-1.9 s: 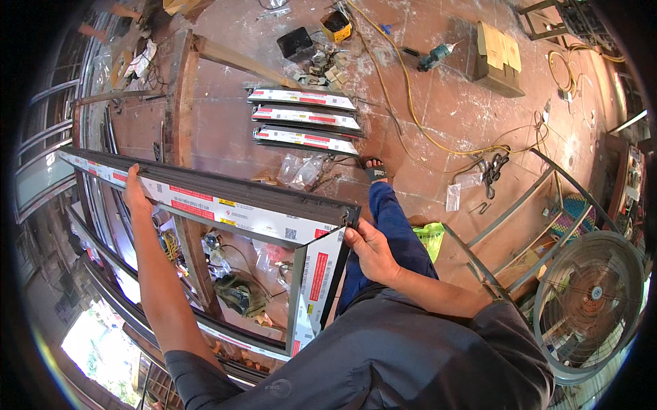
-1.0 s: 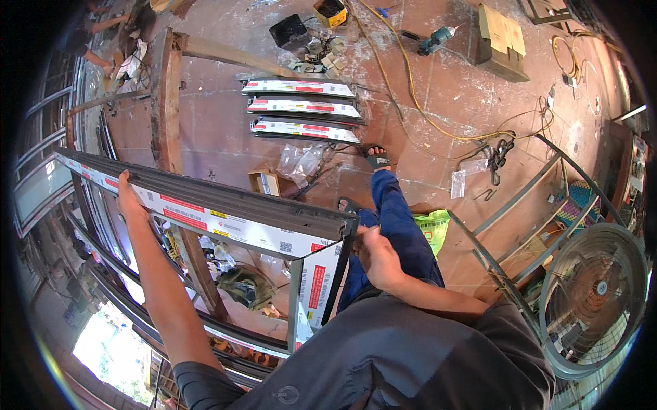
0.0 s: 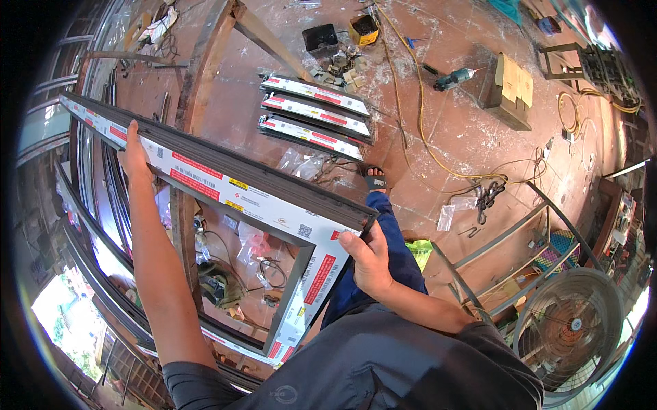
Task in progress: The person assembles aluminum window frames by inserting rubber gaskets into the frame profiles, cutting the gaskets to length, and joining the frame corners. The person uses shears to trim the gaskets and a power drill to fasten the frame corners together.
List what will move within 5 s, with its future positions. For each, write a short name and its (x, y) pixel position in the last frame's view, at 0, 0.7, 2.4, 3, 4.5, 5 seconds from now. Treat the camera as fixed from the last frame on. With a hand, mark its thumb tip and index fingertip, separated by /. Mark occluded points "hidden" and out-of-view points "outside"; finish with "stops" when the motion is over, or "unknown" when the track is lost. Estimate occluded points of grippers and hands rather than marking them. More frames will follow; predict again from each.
aluminum window frame with white labelled film: (238, 195) (221, 211) (229, 223) (197, 212) (215, 208) (222, 178)
left hand: (135, 121)/(134, 134) (284, 324)/(256, 306) (321, 311)/(278, 293) (291, 329)/(269, 335) (287, 344)/(287, 341) (279, 340)/(273, 326)
right hand: (343, 235)/(344, 214) (372, 209)/(378, 214) (307, 180)/(316, 167) (377, 191)/(364, 168) (361, 157)/(366, 171) (374, 130)/(338, 143)

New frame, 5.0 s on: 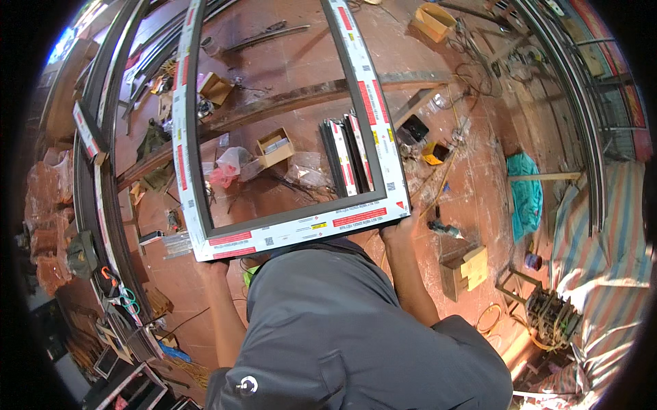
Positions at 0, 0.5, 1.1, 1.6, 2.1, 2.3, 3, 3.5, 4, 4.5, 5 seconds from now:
aluminum window frame with white labelled film: (384, 136) (373, 93) (386, 138) stops
teal cordless drill: (445, 229) (445, 229) (445, 229) (445, 229) (445, 229) (445, 229) (445, 229) (445, 229) (447, 232) (464, 225) (494, 195)
yellow plastic screw container: (436, 153) (436, 153) (436, 153) (436, 153) (436, 153) (436, 153) (436, 153) (436, 153) (421, 153) (436, 155) (436, 155)
left hand: (193, 244)/(202, 229) (207, 241)/(212, 227) (216, 253)/(220, 241) (194, 267)/(207, 257) (233, 292)/(240, 290) (256, 297)/(257, 297) (345, 242)/(344, 244) (440, 167)/(436, 166) (421, 154)/(418, 155) (442, 151)/(441, 154) (450, 160)/(452, 161)
right hand: (418, 202)/(396, 188) (421, 185)/(409, 174) (419, 187)/(406, 183) (401, 198)/(390, 197) (378, 281)/(378, 286) (384, 291)/(382, 293) (446, 269)/(442, 272) (438, 249)/(436, 249) (439, 228)/(441, 231) (455, 224)/(455, 225) (480, 211)/(476, 202)

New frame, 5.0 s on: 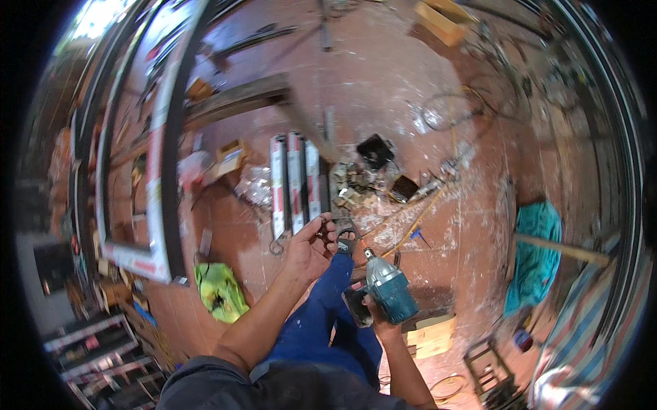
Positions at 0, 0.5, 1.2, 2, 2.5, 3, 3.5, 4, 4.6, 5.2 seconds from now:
aluminum window frame with white labelled film: (159, 195) (159, 195) (159, 195) (156, 195) (156, 201) (156, 228) (156, 231) (156, 233) (157, 196) (168, 190)
teal cordless drill: (386, 289) (271, 294) (284, 267) (241, 273) (232, 243) (235, 267) (231, 271) (230, 267) (241, 245) (280, 318)
left hand: (315, 216)/(326, 216) (192, 240)/(204, 237) (190, 299)/(216, 283) (165, 273)/(184, 268) (163, 274)/(182, 268) (166, 275)/(187, 268) (162, 277)/(184, 269) (163, 278)/(185, 267) (177, 283)/(195, 274) (179, 296)/(175, 284)
right hand: (363, 303)/(367, 285) (281, 306)/(279, 291) (298, 281)/(286, 262) (252, 287)/(239, 264) (243, 272)/(250, 265) (246, 295)/(237, 278) (239, 293)/(226, 271) (238, 282)/(226, 261) (258, 248)/(248, 240) (279, 315)/(291, 298)

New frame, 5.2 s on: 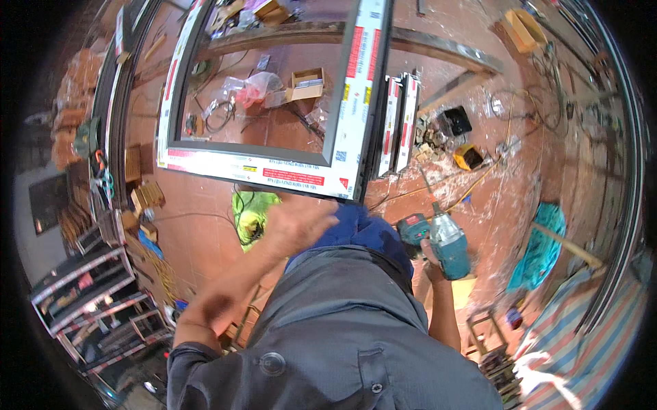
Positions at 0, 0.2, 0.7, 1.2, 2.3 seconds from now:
aluminum window frame with white labelled film: (357, 94) (348, 90) (356, 82) (361, 54) (358, 55)
teal cordless drill: (443, 242) (404, 254) (312, 267) (286, 239) (285, 232)
left hand: (332, 220)/(333, 205) (307, 189)/(335, 165) (343, 183)/(361, 170) (385, 177)/(377, 146) (377, 172)/(365, 141)
right hand: (421, 242)/(430, 227) (384, 252)/(392, 242) (306, 256)/(322, 247) (275, 235)/(302, 230) (289, 232)/(303, 221)

